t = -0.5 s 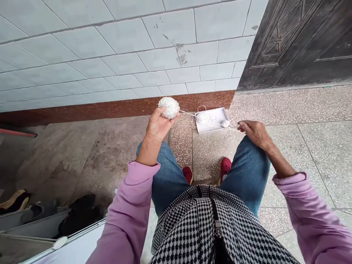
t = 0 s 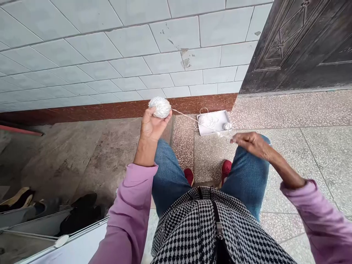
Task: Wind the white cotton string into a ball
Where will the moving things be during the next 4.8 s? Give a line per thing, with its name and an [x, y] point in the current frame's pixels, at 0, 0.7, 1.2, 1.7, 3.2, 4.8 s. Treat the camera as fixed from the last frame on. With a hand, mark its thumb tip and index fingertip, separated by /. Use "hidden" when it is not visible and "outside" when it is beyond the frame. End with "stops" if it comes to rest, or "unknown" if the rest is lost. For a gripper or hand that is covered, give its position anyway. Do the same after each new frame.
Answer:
large ball of white cotton string: [159, 108] [173, 144] [172, 144] [169, 148] [135, 148] [144, 140]
left hand: [155, 105]/[153, 104] [170, 143]/[170, 139] [169, 142]/[171, 139] [166, 146]/[169, 142] [128, 146]/[133, 145] [138, 138]/[142, 137]
right hand: [231, 143]/[231, 151] [248, 155]/[247, 153] [245, 158]/[243, 160] [231, 125]/[228, 114] [276, 128]/[278, 121] [228, 142]/[225, 139]

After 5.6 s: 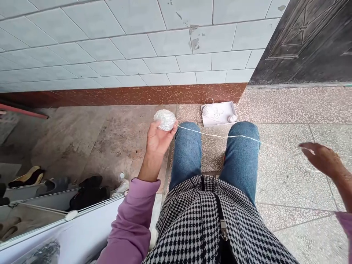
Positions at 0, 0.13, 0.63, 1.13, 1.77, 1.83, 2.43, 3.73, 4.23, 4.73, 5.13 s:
large ball of white cotton string: [164, 120] [173, 120] [171, 118] [179, 117] [213, 134] [216, 138] [214, 139] [199, 154] [161, 128] [185, 131] [186, 134]
left hand: [160, 119]/[161, 115] [170, 119]/[171, 114] [169, 117]/[172, 113] [176, 116]/[177, 113] [218, 141]/[210, 126] [221, 145]/[214, 130] [217, 146]/[208, 133] [187, 153]/[203, 142] [152, 123]/[165, 120] [179, 132]/[183, 126] [181, 135]/[187, 127]
right hand: [296, 142]/[297, 147] [276, 134]/[269, 132] [222, 135]/[218, 143] [297, 149]/[291, 152] [220, 156]/[219, 163] [226, 155]/[223, 161] [218, 161]/[224, 171] [233, 148]/[226, 153] [292, 146]/[291, 153] [274, 148]/[275, 151] [233, 134]/[233, 130]

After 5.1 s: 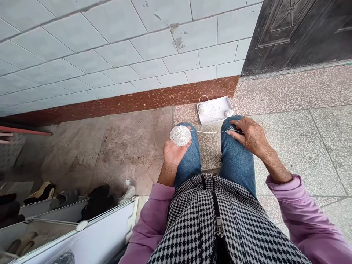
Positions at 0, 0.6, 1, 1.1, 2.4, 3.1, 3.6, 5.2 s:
large ball of white cotton string: [180, 136] [180, 136] [196, 137] [206, 143] [224, 157] [227, 162] [225, 164] [212, 158]
left hand: [175, 137]/[180, 128] [170, 136]/[180, 128] [192, 138]/[199, 128] [202, 145]/[210, 132] [223, 166]/[229, 148] [224, 168]/[229, 149] [222, 164]/[230, 154] [210, 158]/[218, 148]
right hand: [227, 130]/[227, 125] [246, 127]/[243, 129] [244, 132]/[245, 138] [241, 134]/[241, 139] [232, 149]/[233, 151] [237, 144]/[243, 155] [243, 137]/[244, 141] [245, 134]/[242, 142]

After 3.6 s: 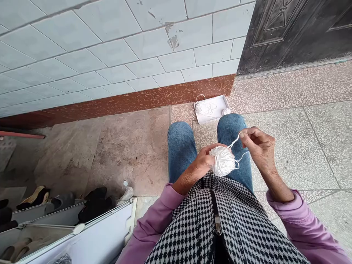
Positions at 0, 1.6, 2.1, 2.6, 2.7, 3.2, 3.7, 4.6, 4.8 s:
large ball of white cotton string: [222, 161] [209, 155] [158, 129] [187, 131] [195, 133] [206, 141] [213, 146] [206, 136] [215, 150]
left hand: [219, 160]/[227, 151] [207, 155]/[215, 145] [146, 124]/[154, 121] [184, 133]/[186, 122] [192, 135]/[196, 124] [208, 144]/[203, 133] [207, 148]/[210, 137] [211, 144]/[203, 130] [216, 158]/[215, 140]
right hand: [239, 133]/[241, 138] [241, 131]/[239, 139] [306, 128]/[305, 142] unknown

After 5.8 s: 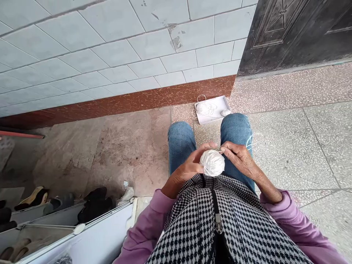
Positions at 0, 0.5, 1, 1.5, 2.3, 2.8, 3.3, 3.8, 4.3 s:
large ball of white cotton string: [212, 163] [202, 147] [181, 150] [178, 150] [197, 146] [208, 146] [195, 145] [147, 125] [161, 129]
left hand: [206, 171]/[215, 148] [205, 155]/[204, 141] [167, 152]/[188, 133] [165, 153]/[181, 136] [190, 150]/[195, 137] [212, 155]/[204, 138] [188, 146]/[193, 132] [138, 128]/[142, 118] [153, 131]/[156, 120]
right hand: [220, 149]/[223, 158] [213, 165]/[213, 170] [227, 148]/[225, 154] [269, 139]/[267, 144] [217, 144]/[213, 149] [216, 160]/[216, 166] [216, 155]/[222, 165] [267, 130]/[264, 135] [281, 116]/[271, 125]

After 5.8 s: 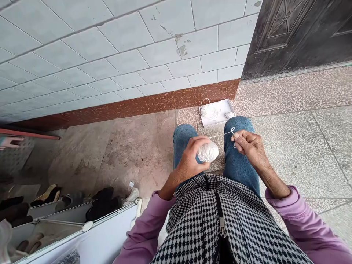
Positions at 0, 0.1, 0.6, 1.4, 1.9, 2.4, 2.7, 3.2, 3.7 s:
large ball of white cotton string: [208, 152] [209, 153] [214, 139] [210, 152] [140, 122] [150, 121] [194, 131] [209, 141] [215, 149]
left hand: [204, 158]/[210, 141] [203, 158]/[213, 143] [207, 143]/[216, 133] [203, 157]/[217, 146] [131, 122]/[136, 112] [143, 124]/[146, 120] [191, 134]/[195, 125] [214, 146]/[207, 133] [211, 155]/[219, 142]
right hand: [234, 133]/[234, 142] [236, 133]/[235, 142] [236, 154]/[240, 169] [266, 134]/[261, 128] [243, 150]/[243, 154] [298, 137]/[303, 144] [240, 121]/[234, 118] [215, 154]/[218, 161] [221, 148]/[226, 156]

